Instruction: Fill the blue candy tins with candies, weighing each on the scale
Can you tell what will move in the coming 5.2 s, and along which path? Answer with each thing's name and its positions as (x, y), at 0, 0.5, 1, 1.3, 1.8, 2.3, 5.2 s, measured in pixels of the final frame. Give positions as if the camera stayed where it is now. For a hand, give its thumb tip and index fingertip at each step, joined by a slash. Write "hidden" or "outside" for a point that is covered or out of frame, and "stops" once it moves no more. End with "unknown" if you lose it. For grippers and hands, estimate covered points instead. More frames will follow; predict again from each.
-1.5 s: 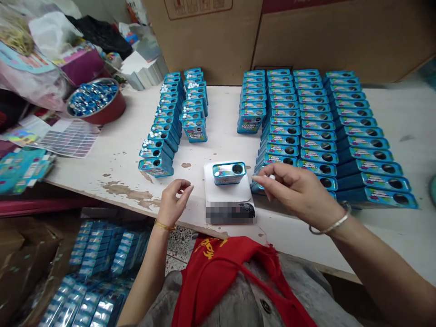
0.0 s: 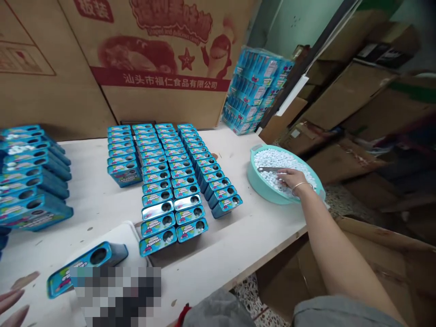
handful of white candies: hidden (252, 176) (92, 271) (90, 276) (122, 262) (88, 277) (85, 274)
right hand: (275, 171)/(275, 173) (245, 175)/(250, 176) (89, 284)/(87, 280) (92, 280)/(87, 285) (113, 265)/(122, 254) (83, 286)/(76, 287) (89, 278)/(79, 282)

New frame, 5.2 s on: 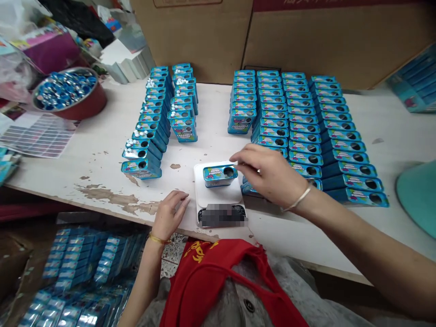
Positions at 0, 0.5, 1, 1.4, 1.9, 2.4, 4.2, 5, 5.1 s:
blue candy tin: (220, 174) (220, 174) (219, 174) (222, 182) (213, 173) (241, 125) stops
blue candy tin: (184, 129) (184, 129) (184, 129) (184, 129) (184, 129) (184, 129) (178, 127) (218, 173) (218, 175)
few white candies: hidden hidden hidden (244, 190) (261, 200) (269, 218) (267, 218) (270, 227) (267, 231)
left hand: (188, 201)/(191, 198) (191, 196)/(193, 193) (224, 187)/(216, 167) (212, 185)/(225, 177) (218, 181)/(211, 166) (207, 183)/(198, 159) (188, 130)/(186, 127) (221, 169)/(212, 157) (200, 165)/(192, 160)

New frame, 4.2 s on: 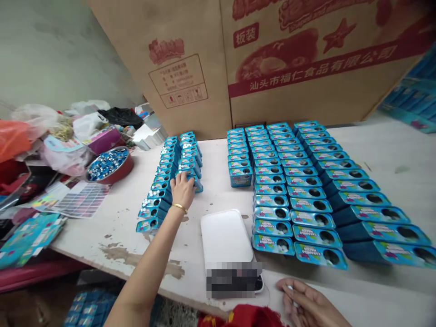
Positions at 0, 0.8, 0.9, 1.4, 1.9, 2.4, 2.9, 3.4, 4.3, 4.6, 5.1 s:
blue candy tin: (189, 183) (224, 231) (224, 232) (224, 232) (224, 232) (218, 230) (212, 230) (239, 184) (245, 184) stops
blue candy tin: (189, 178) (189, 178) (189, 178) (189, 178) (189, 178) (189, 178) (189, 178) (189, 178) (198, 193) (225, 229) (208, 226)
few white candies: (291, 289) (297, 305) (294, 310) (278, 289) (239, 264) (242, 251) (239, 251) (249, 246) (266, 277) hidden hidden
left hand: (196, 186)/(194, 184) (221, 232)/(213, 219) (202, 229)/(196, 223) (193, 252)/(192, 252) (220, 252)/(206, 223) (210, 239)/(221, 230) (205, 238)/(216, 232) (239, 191)/(234, 179) (205, 198)/(201, 196) (235, 237)/(231, 233) (203, 217)/(206, 216)
right hand: (284, 285)/(277, 290) (289, 303)/(285, 301) (289, 311)/(284, 305) (267, 291)/(271, 294) (231, 251)/(237, 261) (240, 238)/(237, 242) (235, 237)/(231, 244) (247, 239)/(242, 240) (264, 270)/(255, 270) (275, 292)/(268, 282) (263, 285)/(257, 266)

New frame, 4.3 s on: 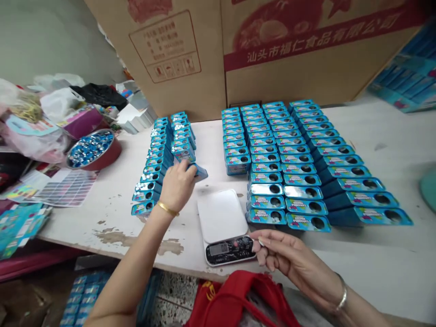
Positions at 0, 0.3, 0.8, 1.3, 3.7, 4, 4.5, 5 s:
blue candy tin: (193, 173) (221, 204) (204, 206) stops
handful of white candies: hidden hidden hidden hidden hidden hidden (209, 201) (236, 203)
left hand: (200, 177)/(197, 176) (231, 212)/(227, 209) (198, 197)/(201, 196) (184, 204)/(188, 201) (187, 229)/(188, 224) (181, 237)/(185, 232) (174, 244)/(178, 240) (178, 240)/(181, 236)
right hand: (260, 237)/(250, 239) (268, 255)/(260, 249) (256, 252)/(249, 237) (240, 246)/(237, 238) outside (265, 184)/(266, 183) (209, 203)/(203, 203) (228, 200)/(227, 198)

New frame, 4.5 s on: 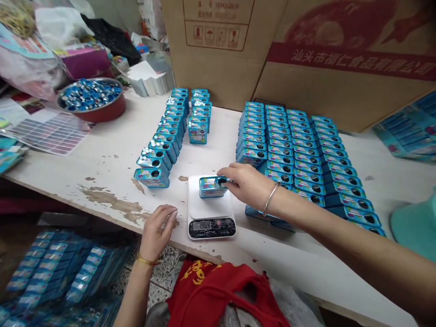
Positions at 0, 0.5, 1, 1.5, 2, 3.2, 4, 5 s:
handful of white candies: (225, 180) (262, 185) (238, 179) (222, 180) (259, 187) hidden hidden hidden
left hand: (175, 215)/(179, 212) (178, 212)/(181, 210) (180, 210)/(183, 207) (179, 210)/(182, 208) (178, 210)/(181, 209) (180, 208)/(182, 206) (221, 193)/(220, 170) (201, 131)/(202, 129)
right hand: (225, 181)/(217, 181) (256, 180)/(251, 180) (233, 182)/(227, 182) (224, 181)/(215, 182) (255, 185)/(253, 183) (250, 195)/(247, 200) (264, 243)/(269, 256) (264, 230)/(262, 244)

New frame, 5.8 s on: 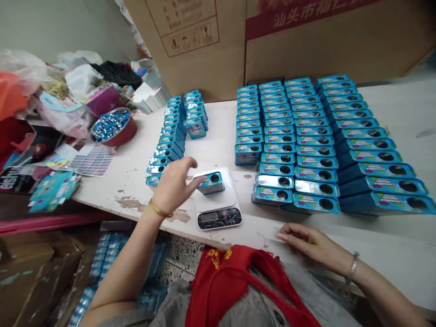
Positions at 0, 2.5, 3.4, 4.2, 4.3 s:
handful of white candies: hidden (308, 165) (234, 193) (209, 182) (206, 181)
left hand: (206, 178)/(198, 169) (188, 206)/(186, 200) stops
right hand: (280, 236)/(284, 244) (291, 150)/(289, 155) (232, 181)/(226, 186) (207, 179)/(213, 185) (203, 180)/(208, 185)

